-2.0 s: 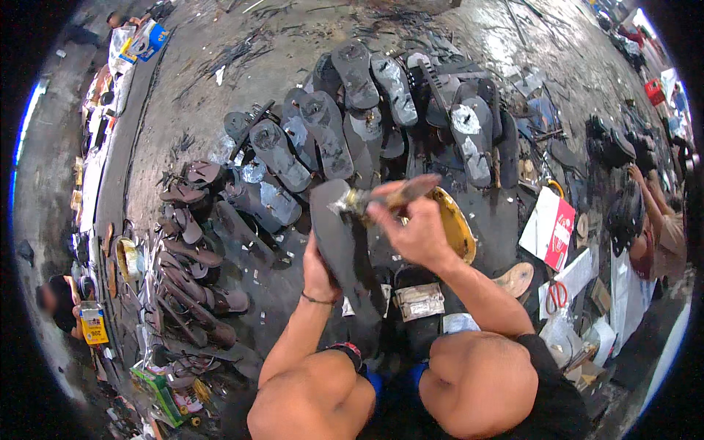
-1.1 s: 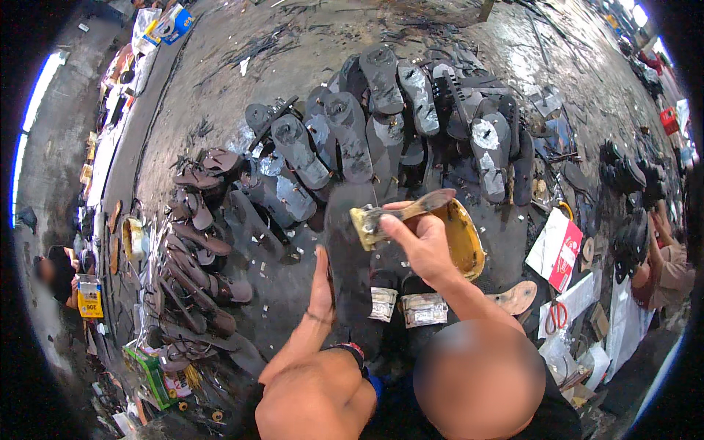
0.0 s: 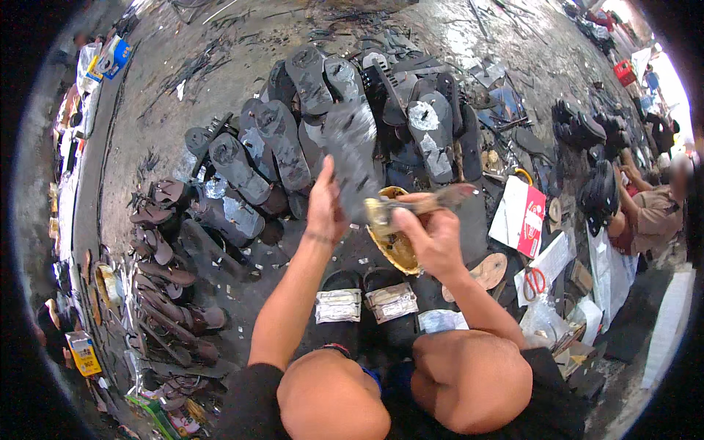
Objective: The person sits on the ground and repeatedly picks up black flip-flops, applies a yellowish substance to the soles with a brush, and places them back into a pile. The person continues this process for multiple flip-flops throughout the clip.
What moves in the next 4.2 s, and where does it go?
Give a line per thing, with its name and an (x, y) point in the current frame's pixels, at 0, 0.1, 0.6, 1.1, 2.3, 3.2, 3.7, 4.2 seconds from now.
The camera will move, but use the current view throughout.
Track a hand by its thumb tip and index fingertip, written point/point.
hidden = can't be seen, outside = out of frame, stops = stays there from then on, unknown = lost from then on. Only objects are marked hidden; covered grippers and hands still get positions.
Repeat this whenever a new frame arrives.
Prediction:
wooden-handled glue brush: (418, 205) (430, 211) (436, 205) (440, 238) (350, 219) (332, 223) (330, 223) (326, 202)
dark flip-flop: (354, 159) (358, 129) (371, 133) stops
dark flip-flop: hidden hidden (156, 326) (151, 331) (300, 273) (282, 246) (291, 273) (278, 211)
left hand: (322, 158)/(352, 157) (332, 142)/(354, 143) (215, 286)/(197, 280) (180, 349)/(153, 333) (310, 266)/(311, 245) (244, 236)/(273, 218) (262, 263)/(299, 253) (243, 219)/(286, 208)
right hand: (391, 217)/(390, 204) (416, 217)/(417, 207) (423, 218)/(427, 210) (434, 252)/(442, 239) (336, 236)/(337, 218) (312, 224)/(313, 212) (318, 234)/(316, 224) (303, 236)/(303, 223)

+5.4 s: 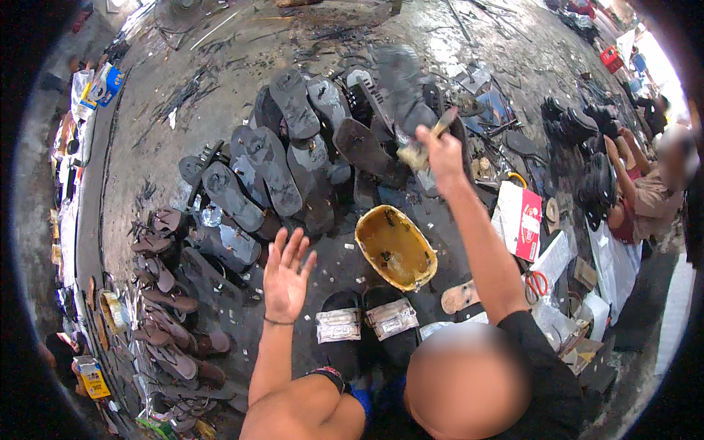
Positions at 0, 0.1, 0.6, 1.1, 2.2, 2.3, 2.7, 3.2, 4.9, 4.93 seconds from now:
wooden-handled glue brush: (429, 137) (432, 112) (461, 129) (456, 217) (386, 221) (362, 211) (329, 233) (323, 244) (387, 244) (384, 245)
dark flip-flop: (403, 93) (419, 85) (433, 107) stops
dark flip-flop: hidden hidden hidden (146, 242) (323, 280) (311, 269) (321, 280) (296, 264) (244, 178) (243, 184)
left hand: (270, 248)/(286, 230) (278, 260)/(291, 247) (244, 266)/(238, 256) (158, 249)/(158, 245) (299, 257)/(317, 249) (279, 246)/(308, 238) (272, 254)/(303, 240) (261, 258)/(290, 246) (221, 205)/(242, 190) (223, 217)/(241, 205)
right hand: (415, 131)/(415, 139) (425, 102)/(426, 111) (461, 121)/(460, 130) (464, 215)/(458, 210) (374, 227)/(370, 215) (341, 229)/(343, 210) (316, 251)/(318, 236) (321, 239)/(319, 233) (372, 251)/(372, 241) (371, 254)/(371, 245)

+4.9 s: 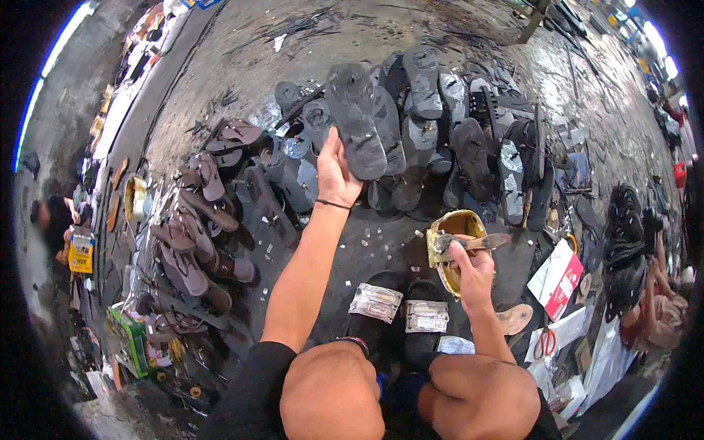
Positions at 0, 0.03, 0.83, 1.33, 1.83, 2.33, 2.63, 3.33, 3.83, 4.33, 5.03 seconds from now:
wooden-handled glue brush: (468, 243) (463, 243) (510, 256) (514, 254) (505, 257) (482, 230) (500, 276) (491, 294) (474, 255) (421, 213) (440, 202)
dark flip-flop: hidden hidden hidden hidden (203, 155) (339, 304) (323, 300) (317, 285) (342, 266) (384, 256) (352, 249)
dark flip-flop: hidden hidden hidden hidden (208, 168) (303, 271) stops
dark flip-flop: hidden hidden hidden hidden (194, 175) (268, 265) stops
left hand: (325, 135)/(347, 132) (319, 147)/(336, 145) (244, 163)/(243, 126) (243, 151)/(235, 130) (204, 191)/(201, 171) (298, 340)/(305, 323) (328, 383)/(335, 368) (317, 294)/(313, 286) (344, 264)/(347, 241) (351, 216)/(381, 210) (311, 235)/(357, 229)
right hand: (453, 243)/(454, 235) (450, 246)/(451, 237) (498, 253)/(501, 249) (504, 251)/(507, 249) (494, 258)/(496, 254) (479, 232)/(490, 227) (491, 279)/(503, 278) (480, 302)/(487, 298) (457, 265)/(460, 247) (409, 216)/(418, 200) (441, 199)/(429, 195)

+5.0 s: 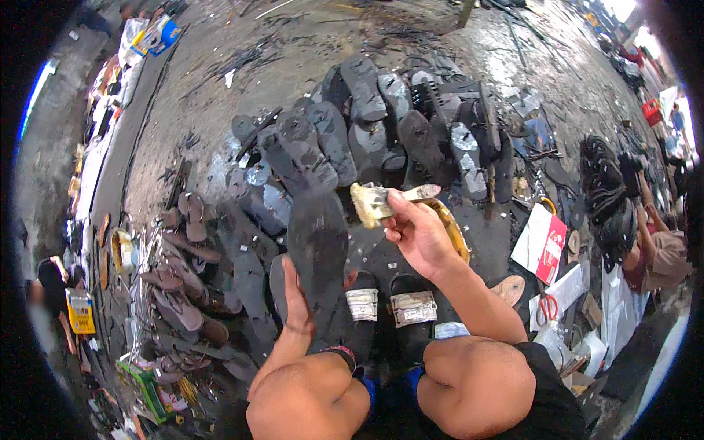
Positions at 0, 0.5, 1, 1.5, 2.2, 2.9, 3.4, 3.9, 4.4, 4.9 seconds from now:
wooden-handled glue brush: (394, 199) (372, 210) (330, 256) (459, 223) (471, 277) (431, 203) (403, 207) (421, 198) (376, 214) (398, 204)
dark flip-flop: (319, 258) (323, 204) (296, 223) (210, 209) stops
dark flip-flop: (279, 286) (279, 286) (279, 286) (279, 286) (334, 284) (354, 252) (349, 242) (345, 284) (324, 207) (318, 201)
left hand: (284, 255)/(327, 242) (280, 199)/(325, 191) (275, 212)/(308, 205) (247, 256)/(244, 253) (343, 307)/(331, 288) (339, 225)/(362, 221) (315, 219)/(347, 210) (314, 268)/(349, 266) (292, 208)/(332, 203) (291, 203)/(325, 196)
right hand: (393, 195)/(383, 194) (353, 220)/(352, 209) (331, 256)/(331, 244) (441, 233)/(447, 226) (461, 287)/(463, 282) (398, 216)/(403, 195) (374, 223)/(378, 209) (412, 201)/(402, 199) (363, 230)/(364, 218) (367, 226)/(368, 217)

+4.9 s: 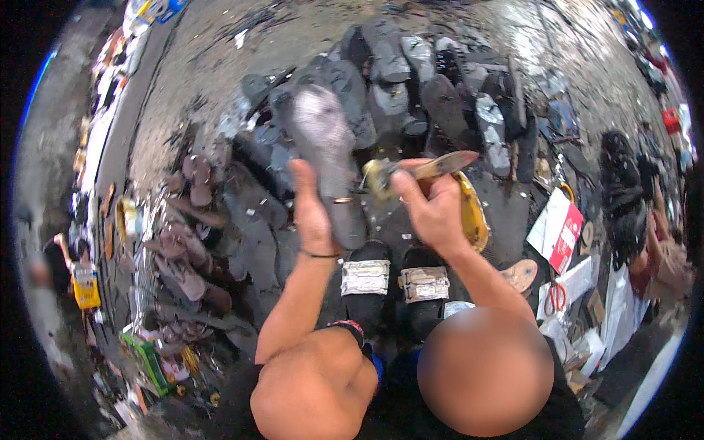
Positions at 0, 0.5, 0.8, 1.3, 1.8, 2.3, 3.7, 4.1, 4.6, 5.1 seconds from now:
wooden-handled glue brush: (418, 172) (461, 192) (494, 209) (486, 243) (399, 167) (426, 160) (393, 187) (409, 148) (433, 158) (451, 195)
dark flip-flop: (328, 163) (252, 156) stops
dark flip-flop: (259, 258) (259, 258) (275, 258) (339, 247) (365, 227) (380, 227) (328, 150) (350, 159) (323, 149) (347, 66)
left hand: (298, 165)/(336, 158) (241, 231)/(235, 225) (289, 279)/(266, 263) (348, 273)/(338, 250) (333, 190)/(360, 185) (335, 189)/(358, 179) (294, 154)/(336, 151) (303, 158)/(348, 157) (280, 158)/(321, 149) (326, 91)/(350, 90)
right hand: (383, 193)/(384, 183) (446, 198)/(450, 189) (477, 217)/(485, 211) (468, 250)/(468, 244) (391, 180)/(396, 164) (395, 176)/(400, 163) (373, 192)/(377, 176) (363, 183)/(362, 173) (404, 163)/(405, 156) (443, 197)/(441, 189)

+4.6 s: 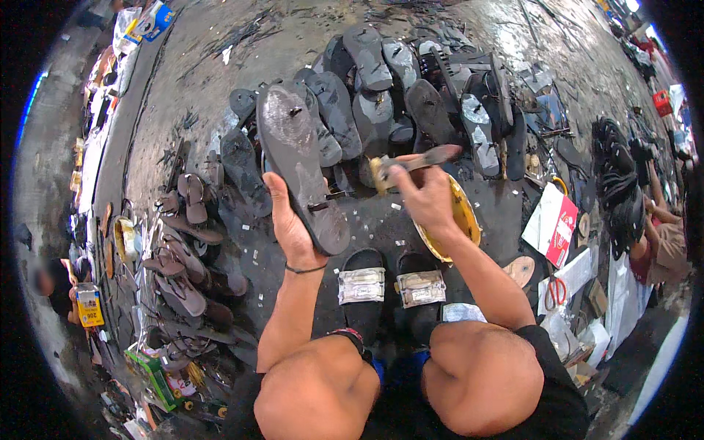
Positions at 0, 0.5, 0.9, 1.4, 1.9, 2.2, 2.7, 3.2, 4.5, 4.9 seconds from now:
wooden-handled glue brush: (414, 164) (436, 199) (467, 199) (493, 235) (477, 243) (473, 224) (394, 176) (408, 163) (402, 174) (387, 218)
dark flip-flop: (301, 167) (323, 81) (338, 80) stops
dark flip-flop: (192, 198) (192, 198) (192, 198) (188, 189) (352, 252) (360, 245) (344, 233) (359, 229) (310, 169) (333, 140)
left hand: (265, 178)/(304, 166) (306, 107)/(330, 104) (257, 217)/(252, 209) (201, 231)/(194, 218) (341, 286)/(335, 267) (379, 269)/(381, 243) (311, 198)/(340, 186) (307, 206)/(331, 194) (276, 185)/(314, 177) (300, 167)/(334, 157)
right hand: (385, 172)/(386, 165) (427, 202)/(426, 194) (465, 202)/(467, 193) (478, 247)/(488, 239) (457, 258)/(460, 253) (458, 236)/(451, 226) (372, 194)/(375, 178) (375, 182)/(376, 171) (366, 200)/(367, 189) (377, 208)/(379, 208)

